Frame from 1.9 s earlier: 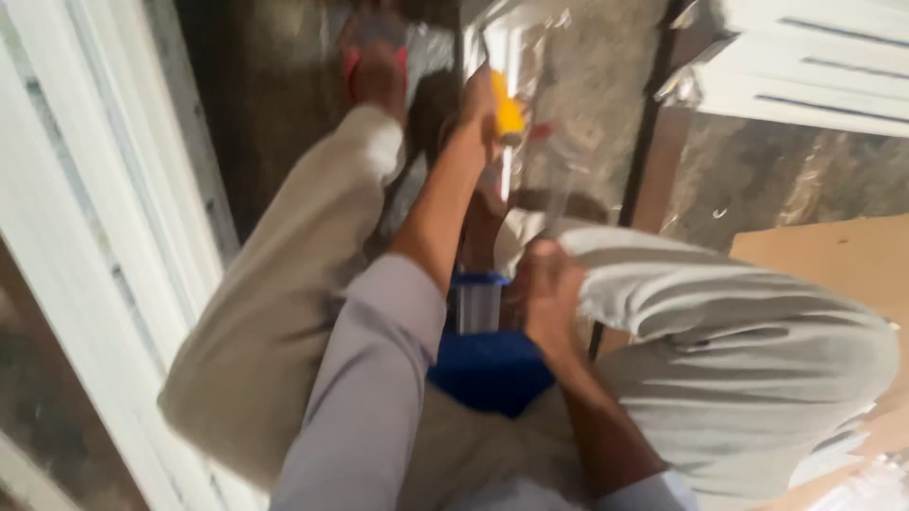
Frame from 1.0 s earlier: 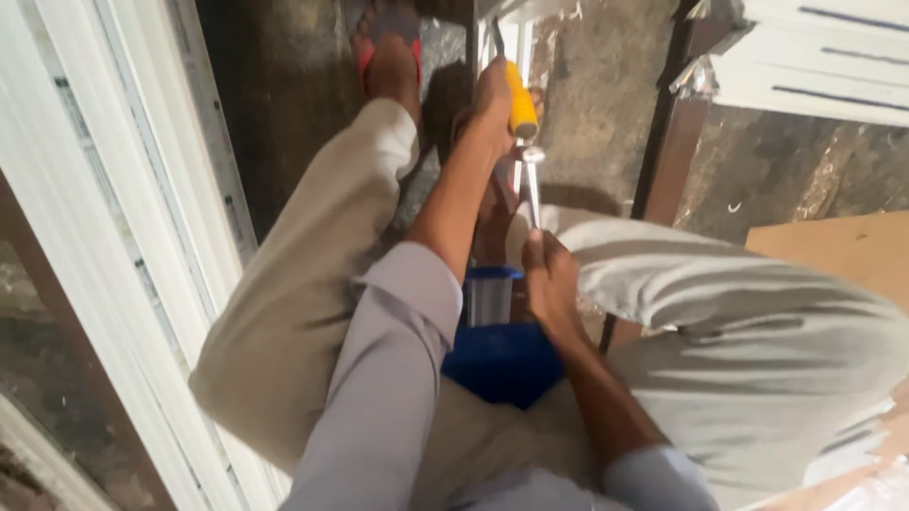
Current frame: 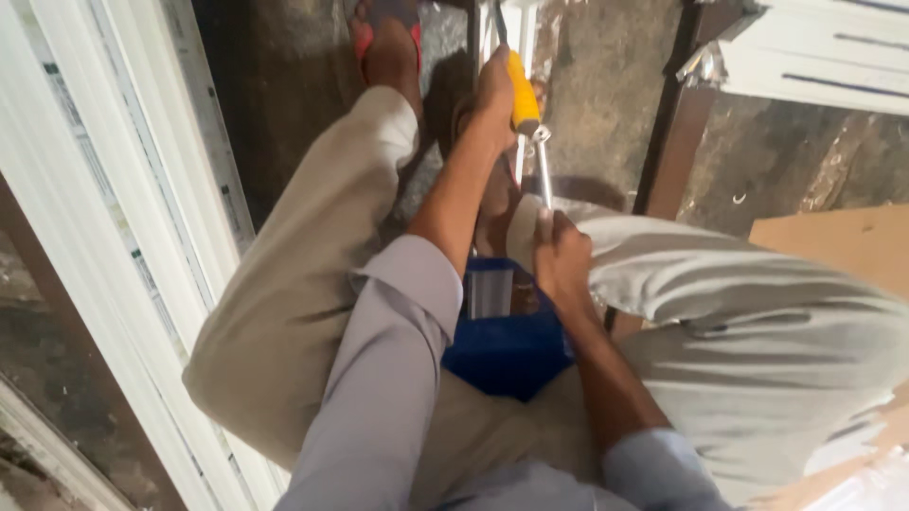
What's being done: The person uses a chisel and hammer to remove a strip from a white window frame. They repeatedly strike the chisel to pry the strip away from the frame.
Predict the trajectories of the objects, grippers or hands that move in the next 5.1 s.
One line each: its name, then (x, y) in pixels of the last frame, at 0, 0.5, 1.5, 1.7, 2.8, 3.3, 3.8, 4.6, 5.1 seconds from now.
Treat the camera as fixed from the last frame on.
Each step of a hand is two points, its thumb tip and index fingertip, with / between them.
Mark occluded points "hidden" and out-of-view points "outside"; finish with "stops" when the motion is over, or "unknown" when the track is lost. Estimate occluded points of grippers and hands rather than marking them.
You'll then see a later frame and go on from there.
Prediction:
yellow and black handled chisel: (516, 65) (513, 67) (512, 66) (512, 68) (512, 70) (507, 96) (496, 75) (487, 66) (501, 60)
metal hammer with red tip: (547, 199) (555, 205) (538, 208) (643, 236) (614, 198) (621, 212) (615, 196) (534, 213) (561, 258)
left hand: (503, 35)/(526, 55) (503, 33)/(527, 55) (500, 36)/(522, 57) (498, 38)/(520, 56) (504, 39)/(527, 69) (507, 82)/(515, 109) (486, 63)/(505, 89) (485, 48)/(496, 79) (497, 41)/(512, 69)
right hand: (540, 205)/(537, 222) (552, 211)/(537, 228) (541, 221)/(530, 249) (600, 251)/(577, 263) (606, 212)/(573, 236) (620, 224)/(585, 246) (612, 210)/(581, 238) (534, 229)/(525, 243) (546, 261)/(538, 254)

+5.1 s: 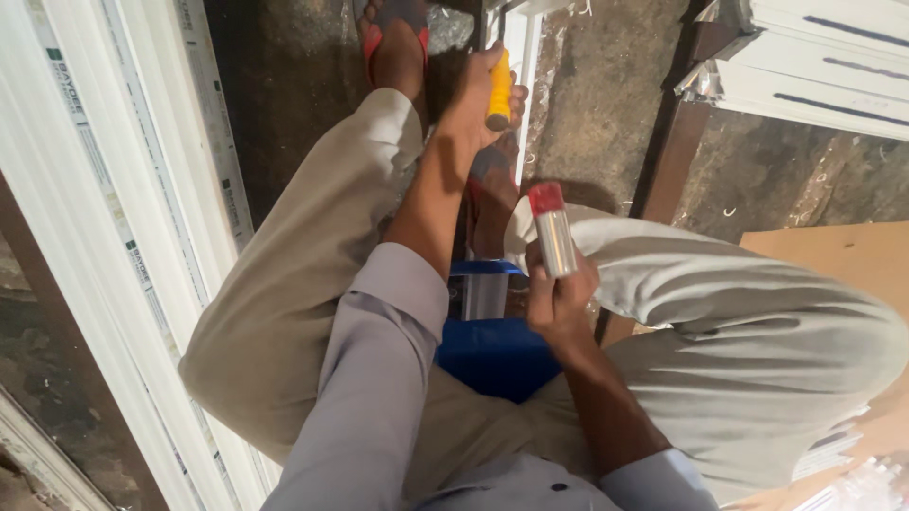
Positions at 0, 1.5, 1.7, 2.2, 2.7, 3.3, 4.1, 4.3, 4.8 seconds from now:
yellow and black handled chisel: (501, 65) (511, 67) (515, 71) (519, 71) (522, 71) (523, 72) (523, 74) (521, 74) (526, 86)
metal hammer with red tip: (554, 255) (590, 294) (537, 208) (531, 208) (530, 217) (540, 221) (609, 271) (555, 240) (660, 227)
left hand: (498, 47)/(511, 75) (507, 42)/(526, 64) (511, 39)/(529, 67) (514, 42)/(532, 69) (515, 41)/(532, 66) (517, 49)/(534, 74) (519, 41)/(535, 68) (516, 44)/(530, 64) (524, 51)/(538, 86)
right hand: (540, 258)/(532, 252) (562, 286)/(553, 281) (534, 220)/(529, 224) (537, 223)/(531, 218) (539, 230)/(528, 235) (539, 231)/(531, 240) (570, 259)/(556, 253) (565, 247)/(535, 265) (641, 242)/(617, 268)

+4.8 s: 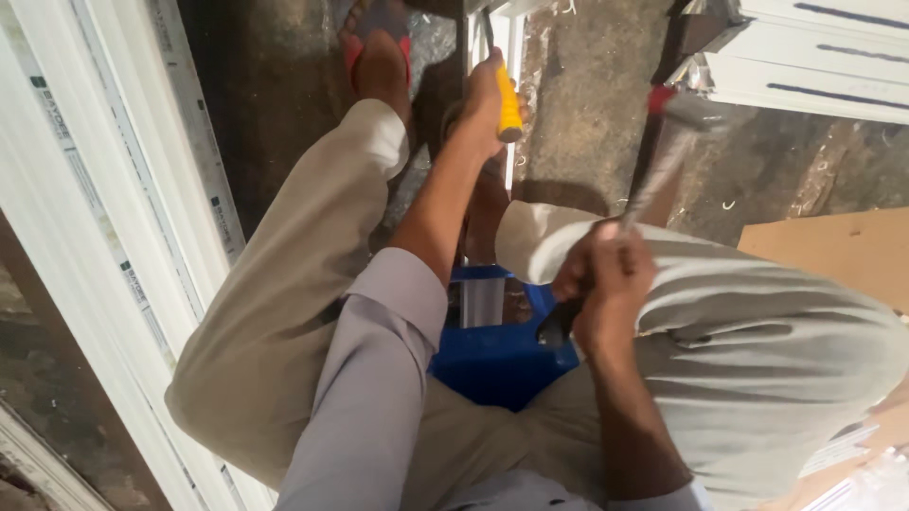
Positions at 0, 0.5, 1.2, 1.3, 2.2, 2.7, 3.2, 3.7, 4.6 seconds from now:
yellow and black handled chisel: (503, 77) (495, 88) (509, 88) (512, 102) (523, 118) (508, 106) (503, 87) (509, 92) (500, 91)
metal hammer with red tip: (633, 210) (681, 230) (683, 215) (686, 223) (589, 194) (549, 180) (566, 188) (562, 199) (555, 199)
left hand: (499, 41)/(515, 76) (498, 70)/(499, 106) (514, 71)/(529, 106) (515, 84)/(533, 114) (541, 117)/(538, 133) (505, 79)/(526, 107) (524, 78)/(523, 85) (519, 77)/(522, 91) (522, 83)/(523, 94)
right hand: (615, 226)/(594, 254) (644, 225)/(633, 252) (647, 214)/(635, 251) (652, 222)/(641, 254) (550, 182)/(569, 171) (508, 168)/(524, 161) (548, 194)/(554, 173) (543, 201)/(553, 181) (534, 204)/(543, 186)

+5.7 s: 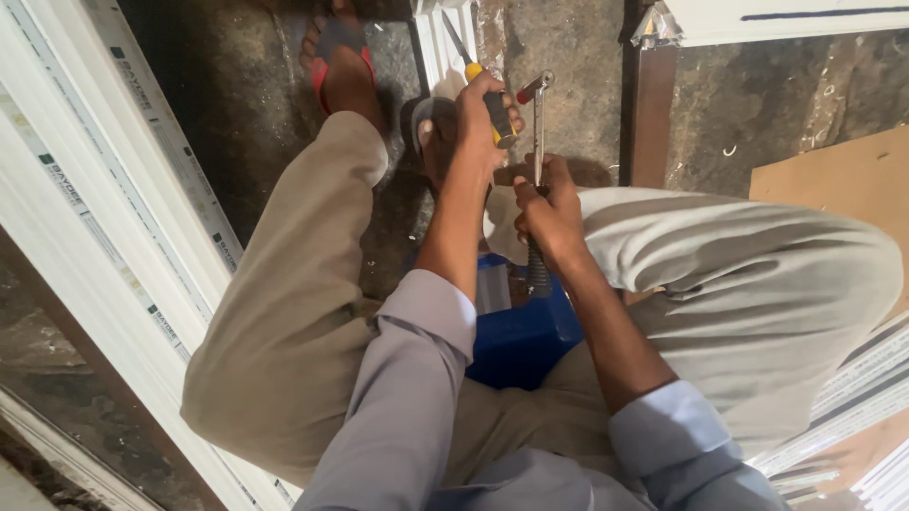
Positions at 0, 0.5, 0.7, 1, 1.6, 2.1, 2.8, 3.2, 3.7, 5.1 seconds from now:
metal hammer with red tip: (538, 173) (542, 172) (541, 171) (551, 160) (551, 160) (551, 158) (551, 158) (550, 161) (546, 164) (561, 154)
right hand: (519, 181)/(527, 162) (525, 176)/(528, 159) (524, 173)/(528, 160) (548, 155)/(531, 171) (547, 158)/(534, 179) (547, 156)/(536, 183) (546, 157)/(536, 183) (546, 157)/(537, 185) (542, 162)/(534, 186) (559, 157)/(546, 188)

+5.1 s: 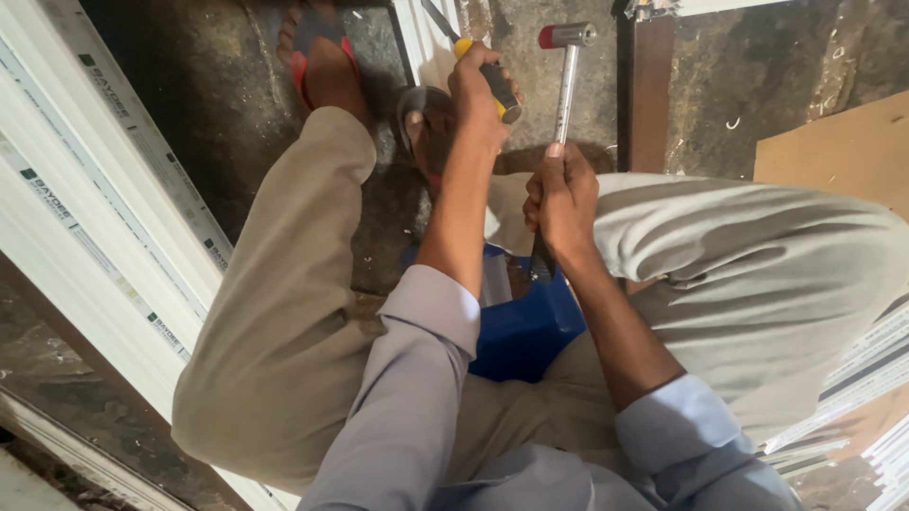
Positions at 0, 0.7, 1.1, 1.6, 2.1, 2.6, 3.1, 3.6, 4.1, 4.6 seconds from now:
yellow and black handled chisel: (470, 54) (470, 42) stops
metal hammer with red tip: (560, 139) (532, 193) (584, 181) (644, 207) (644, 208) (642, 222) (625, 181) (631, 180) (574, 187) (583, 171)
left hand: (487, 48)/(496, 57) (485, 33)/(492, 37) (482, 21)/(485, 22) (479, 23)/(480, 23) (478, 16)/(486, 23) (479, 9)/(488, 20) (474, 25)/(485, 33) stops
right hand: (557, 142)/(545, 175) (523, 202)/(515, 218) (568, 204)/(550, 205) (596, 239)/(568, 232) (597, 239)/(579, 230) (591, 250)/(575, 237) (576, 200)/(562, 218) (569, 196)/(560, 207) (536, 211)/(534, 221) (541, 203)/(548, 195)

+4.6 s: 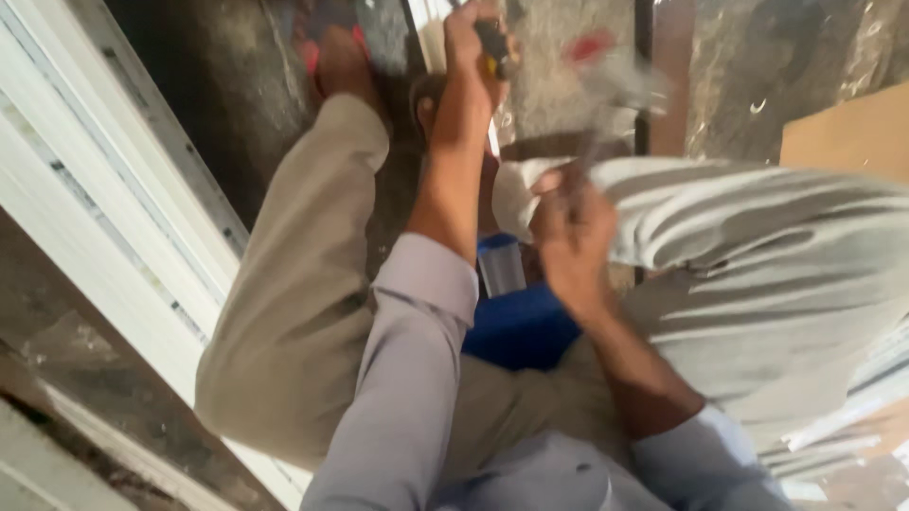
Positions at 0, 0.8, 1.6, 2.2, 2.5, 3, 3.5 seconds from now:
yellow and black handled chisel: (480, 26) (477, 28) (482, 38) (481, 39) (479, 42) (475, 42) (483, 45)
metal hammer with red tip: (587, 153) (574, 177) (605, 151) (641, 212) (541, 173) (553, 178) (543, 171)
left hand: (483, 9)/(488, 21) outside/(494, 12) (482, 26)/(493, 34) (485, 19)/(491, 26) (486, 26)/(495, 46) (483, 21)/(490, 37) (484, 29)/(495, 43)
right hand: (545, 186)/(552, 179) (553, 180)/(562, 156) (571, 179)/(586, 168) (573, 208)/(577, 208) (531, 185)/(545, 172) (535, 193)/(555, 177) (533, 185)/(551, 179)

